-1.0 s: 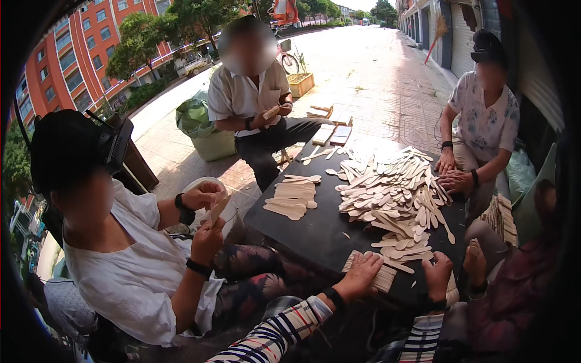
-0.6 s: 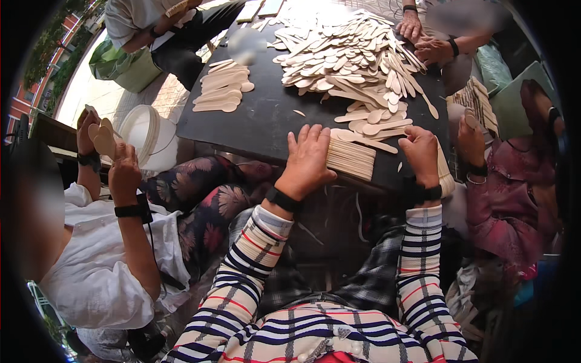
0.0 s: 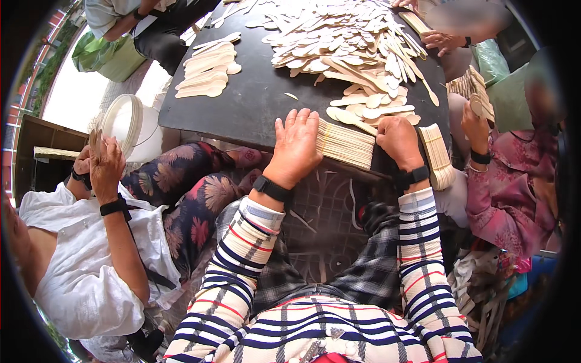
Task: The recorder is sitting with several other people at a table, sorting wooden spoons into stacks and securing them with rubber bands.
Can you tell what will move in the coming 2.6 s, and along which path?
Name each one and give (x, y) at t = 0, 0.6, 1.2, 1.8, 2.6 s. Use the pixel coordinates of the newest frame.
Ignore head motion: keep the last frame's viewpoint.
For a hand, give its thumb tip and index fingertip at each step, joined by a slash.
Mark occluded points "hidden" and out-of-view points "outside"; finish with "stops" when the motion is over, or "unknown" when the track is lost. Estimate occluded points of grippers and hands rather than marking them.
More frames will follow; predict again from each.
flat wooden spoon: (356, 123) (343, 122) (344, 125) (373, 139) (423, 140)
left hand: (315, 153)/(312, 113) (333, 118)/(336, 97) (335, 125)/(344, 104) (369, 156)/(369, 153) (307, 141)/(316, 109)
right hand: (383, 132)/(382, 131) (371, 150)/(370, 148) (360, 152)/(360, 150) (364, 145)/(364, 145) (426, 124)/(426, 126)

